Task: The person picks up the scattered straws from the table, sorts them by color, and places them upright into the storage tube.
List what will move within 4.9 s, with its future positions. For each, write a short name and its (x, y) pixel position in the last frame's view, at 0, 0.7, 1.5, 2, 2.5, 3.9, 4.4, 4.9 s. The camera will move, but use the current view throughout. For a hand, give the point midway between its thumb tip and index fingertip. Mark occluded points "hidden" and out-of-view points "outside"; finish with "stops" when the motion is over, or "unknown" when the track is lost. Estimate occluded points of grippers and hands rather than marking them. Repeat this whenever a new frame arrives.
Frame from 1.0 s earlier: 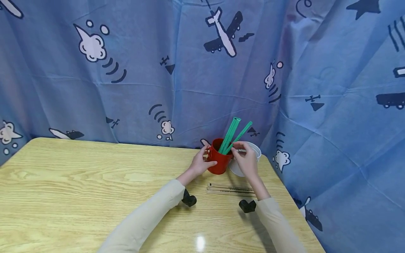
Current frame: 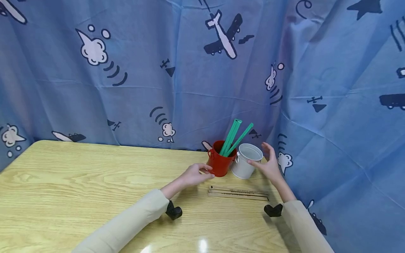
brown paper-wrapped straw: (235, 190) (235, 190) (235, 190) (235, 190) (235, 190) (233, 164) (237, 162) (241, 144)
left hand: (219, 172) (232, 177) (238, 188) (238, 190) (238, 190) (235, 170) (243, 165) (247, 148)

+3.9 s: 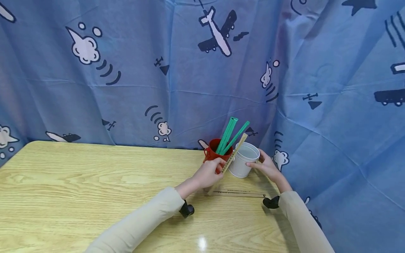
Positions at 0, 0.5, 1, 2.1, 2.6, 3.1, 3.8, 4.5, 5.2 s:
brown paper-wrapped straw: (228, 162) (233, 160) (236, 142) (243, 127) (243, 135) (242, 147) (247, 152) stops
left hand: (231, 169) (239, 163) (242, 147) (249, 131) (248, 138) (246, 139) (241, 152) (238, 180) (238, 191)

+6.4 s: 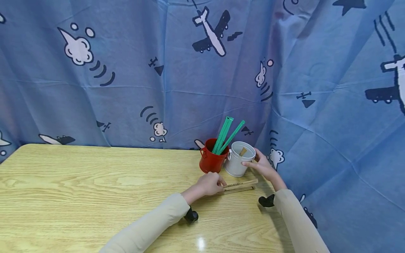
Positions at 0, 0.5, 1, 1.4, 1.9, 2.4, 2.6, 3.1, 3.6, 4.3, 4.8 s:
brown paper-wrapped straw: (229, 186) (230, 181) (226, 157) (226, 147) (233, 140) (230, 136) (230, 133) (235, 139) (234, 147) (231, 145) (231, 144)
left hand: (231, 188) (231, 182) (228, 164) (231, 154) (240, 144) (238, 138) (238, 137) (242, 142) (240, 140) (232, 138) (228, 159)

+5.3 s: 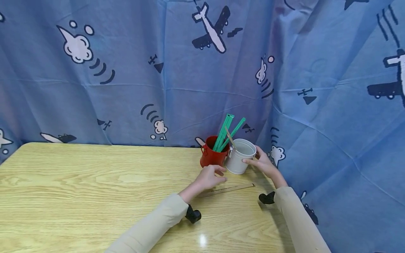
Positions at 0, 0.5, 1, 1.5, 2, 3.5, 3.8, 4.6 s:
brown paper-wrapped straw with black tip mark: (226, 188) (226, 188) (226, 188) (226, 188) (227, 188) (230, 171) (236, 158) (237, 132)
left hand: (233, 175) (234, 180) (234, 185) (233, 188) (232, 188) (234, 172) (240, 162) (244, 136)

